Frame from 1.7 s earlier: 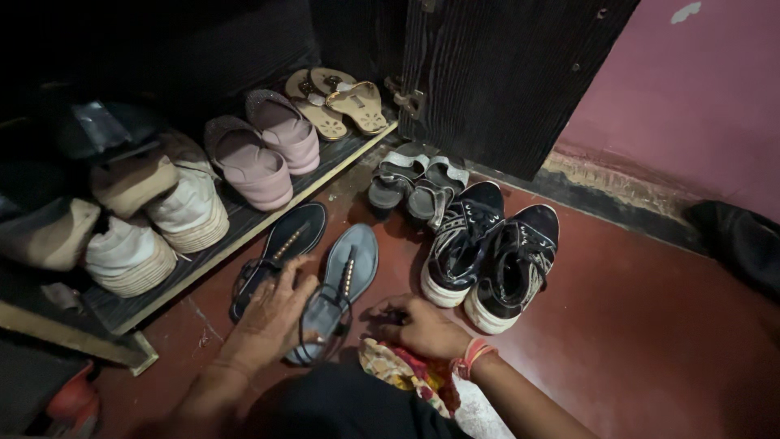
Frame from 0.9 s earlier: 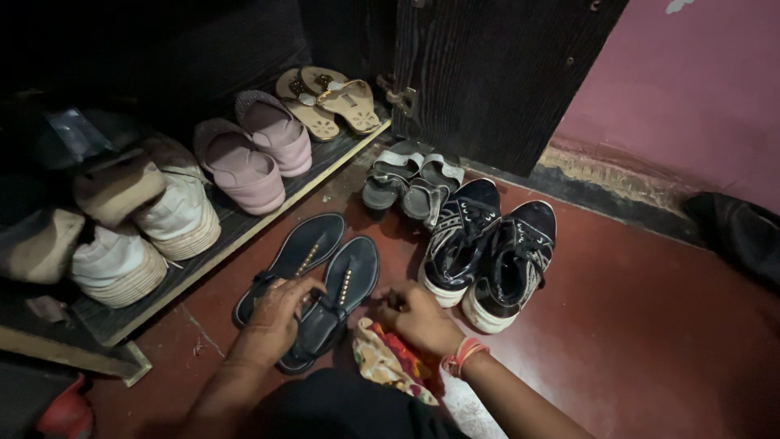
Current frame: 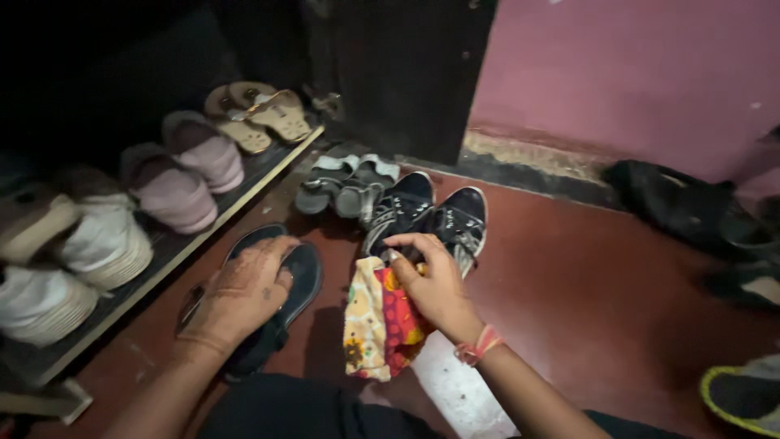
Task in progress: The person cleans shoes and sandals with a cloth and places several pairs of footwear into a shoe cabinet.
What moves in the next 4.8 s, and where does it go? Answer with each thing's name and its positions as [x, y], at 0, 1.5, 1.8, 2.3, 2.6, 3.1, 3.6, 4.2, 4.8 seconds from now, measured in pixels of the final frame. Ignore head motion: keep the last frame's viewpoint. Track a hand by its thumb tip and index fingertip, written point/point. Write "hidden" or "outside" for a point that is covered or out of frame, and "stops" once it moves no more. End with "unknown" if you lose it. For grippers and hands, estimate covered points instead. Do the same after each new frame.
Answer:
red and yellow patterned cloth: [380, 320] outside outside outside [593, 381] [491, 386] [614, 388] outside outside
light blue sneaker: hidden outside outside outside [612, 296] [507, 302] [499, 318] stops
left hand: [284, 271]/[291, 240] outside outside outside [600, 321]/[580, 293] [486, 328]/[470, 307] [626, 325]/[611, 281] outside outside
right hand: [393, 257]/[390, 242] outside outside outside [644, 340]/[646, 324] [526, 342]/[540, 324] [663, 347]/[677, 324] outside outside

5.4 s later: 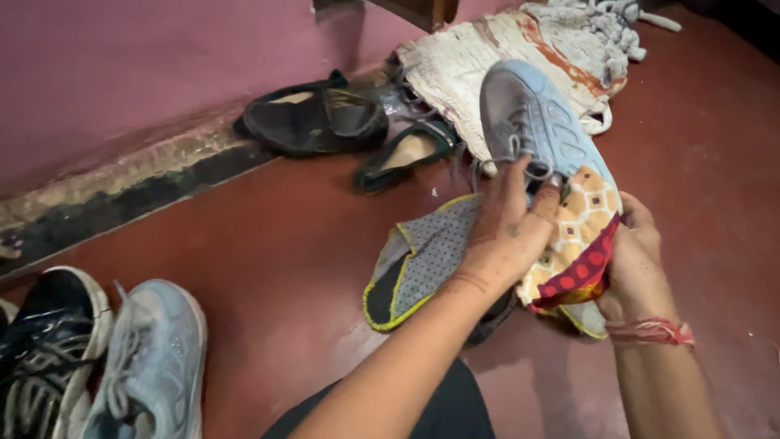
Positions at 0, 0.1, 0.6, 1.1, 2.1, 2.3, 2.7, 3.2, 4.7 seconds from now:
red and yellow patterned cloth: [575, 241] [554, 234] [283, 333] [286, 408] [272, 336] [273, 331] [265, 310] [108, 392] [265, 375]
light blue sneaker: [146, 372] [146, 372] [146, 372] [146, 372] [116, 379] [127, 374] [173, 348] [153, 314] [198, 377]
light blue sneaker: [539, 137] [519, 118] [223, 221] [211, 310] [226, 322] [228, 325] [210, 292] [46, 384] [139, 384]
left hand: [553, 189]/[523, 154] [530, 177]/[503, 140] [222, 272]/[204, 239] [219, 360]/[202, 323] [137, 394]/[82, 361] [130, 397]/[103, 351] [190, 361]/[172, 317] [5, 363]/[78, 332] [114, 402]/[100, 351]
right hand: [592, 205]/[604, 191] [571, 200]/[582, 182] [298, 279]/[323, 261] [274, 345]/[282, 363] [250, 344]/[284, 318] [254, 331]/[289, 310] [242, 309]/[275, 274] [88, 384]/[132, 340] [245, 379]/[255, 337]

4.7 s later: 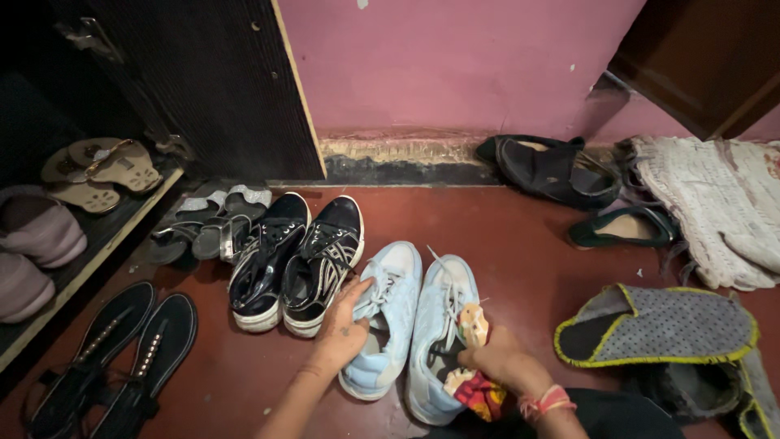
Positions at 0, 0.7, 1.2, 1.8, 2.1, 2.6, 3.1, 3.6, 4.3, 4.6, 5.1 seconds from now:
red and yellow patterned cloth: [473, 363] [466, 297] [462, 307] [459, 300] [468, 331] [467, 320] [469, 298] [463, 299] [463, 303] [474, 332] [471, 341]
left hand: [363, 320]/[371, 280] [454, 328]/[427, 292] [447, 325]/[427, 292] [448, 325]/[427, 293] [445, 328]/[427, 292] [446, 330]/[427, 292] [449, 325]/[427, 291] [448, 326]/[426, 293] [448, 323]/[427, 292] [449, 327]/[428, 289] [446, 329]/[426, 293]
right hand: [463, 357]/[468, 329] [472, 309]/[472, 278] [475, 307]/[465, 287] [475, 293]/[468, 281] [471, 335]/[467, 312] [472, 318]/[466, 297] [478, 298]/[487, 268] [475, 296]/[471, 281] [475, 299]/[475, 286] [481, 335]/[477, 321] [473, 338]/[472, 318]

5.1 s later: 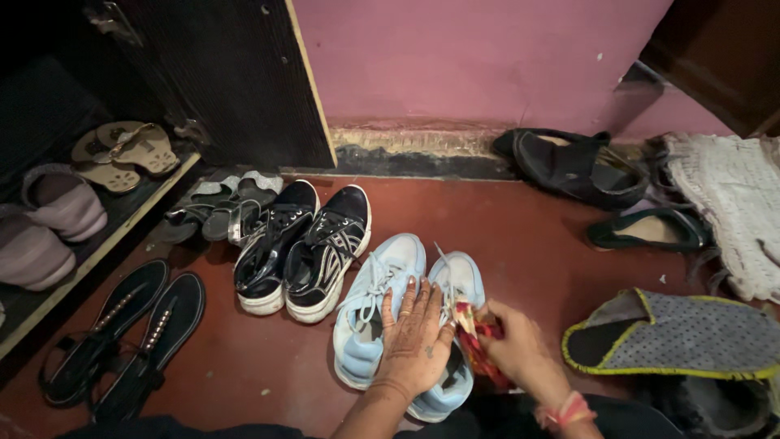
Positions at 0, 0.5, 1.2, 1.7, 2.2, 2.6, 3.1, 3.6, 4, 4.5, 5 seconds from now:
red and yellow patterned cloth: [478, 339] [471, 313] [474, 337] [476, 324] [473, 303] [476, 326] [478, 346] [483, 300] [471, 305] [461, 311] [509, 291]
left hand: [451, 325]/[434, 288] [451, 323]/[433, 287] [451, 326]/[435, 287] [451, 323]/[433, 288] [452, 320]/[432, 286] [451, 322]/[431, 288] [452, 324]/[432, 285] [453, 320]/[431, 286] [450, 325]/[430, 286] [448, 330]/[431, 292] [441, 357]/[427, 302]
right hand: [480, 336]/[480, 316] [480, 312]/[481, 299] [482, 335]/[477, 316] [484, 324]/[483, 308] [487, 305]/[492, 290] [483, 322]/[485, 308] [475, 339]/[477, 323] [488, 290]/[506, 280] [484, 303]/[484, 286] [468, 312]/[467, 293] [518, 291]/[519, 279]

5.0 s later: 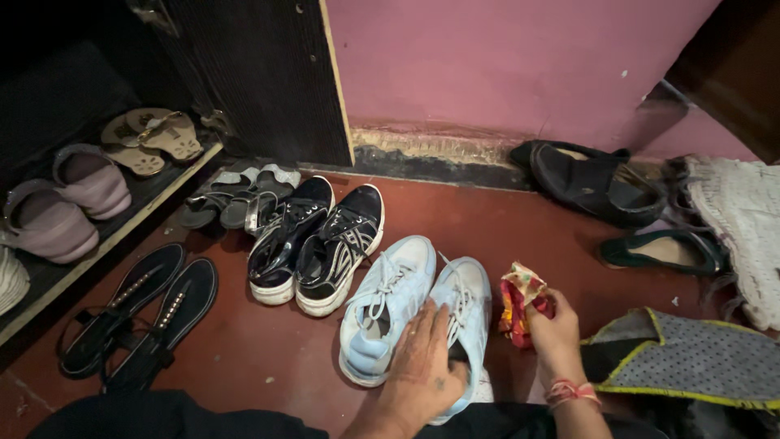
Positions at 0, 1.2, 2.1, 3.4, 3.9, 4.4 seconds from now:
red and yellow patterned cloth: [522, 302] [515, 310] [511, 293] [474, 329] [488, 333] [519, 303]
light blue sneaker: [461, 327] [478, 334] [480, 336] [489, 319] [483, 319] [480, 322]
left hand: [451, 362]/[440, 306] [463, 363]/[427, 297] [465, 378]/[434, 311] [457, 354]/[429, 295] [457, 344]/[430, 295] [452, 336]/[434, 304]
right hand: [530, 304]/[532, 292] [506, 317]/[517, 286] [522, 304]/[511, 278] [497, 356]/[467, 325] [513, 351]/[480, 325] [530, 324]/[515, 295]

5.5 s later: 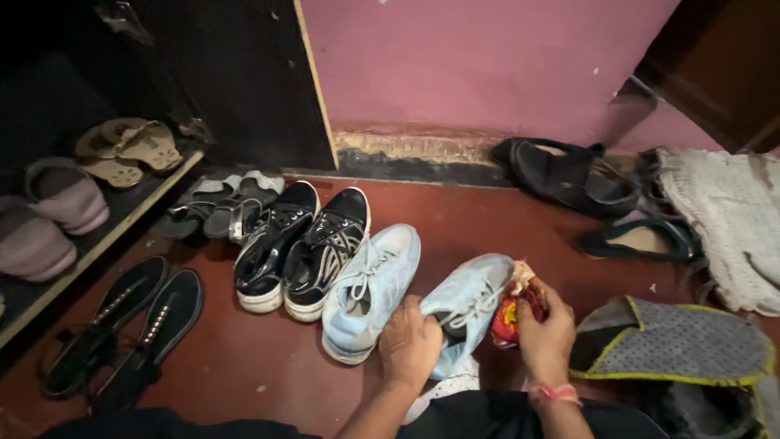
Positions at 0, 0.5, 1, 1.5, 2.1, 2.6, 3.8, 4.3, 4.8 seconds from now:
red and yellow patterned cloth: [516, 305] [493, 323] [479, 330] [437, 329] [442, 333] [443, 317] [471, 281] [462, 285] [455, 285]
light blue sneaker: [463, 311] [449, 294] [445, 290] [439, 277] [440, 280] [441, 278] [435, 285] stops
left hand: [425, 317]/[418, 304] [429, 307]/[407, 290] [442, 325]/[431, 304] [406, 277]/[409, 285] [406, 282]/[405, 287] [403, 283]/[403, 284] [405, 283]/[406, 281] [404, 283]/[401, 290] [404, 282]/[401, 288]
right hand: [524, 302]/[536, 282] [501, 315]/[502, 295] [488, 319]/[494, 298] [443, 351]/[432, 320] [453, 332]/[446, 317] [450, 332]/[443, 310] [471, 290]/[472, 263] [463, 289]/[462, 264] [454, 292]/[452, 268]

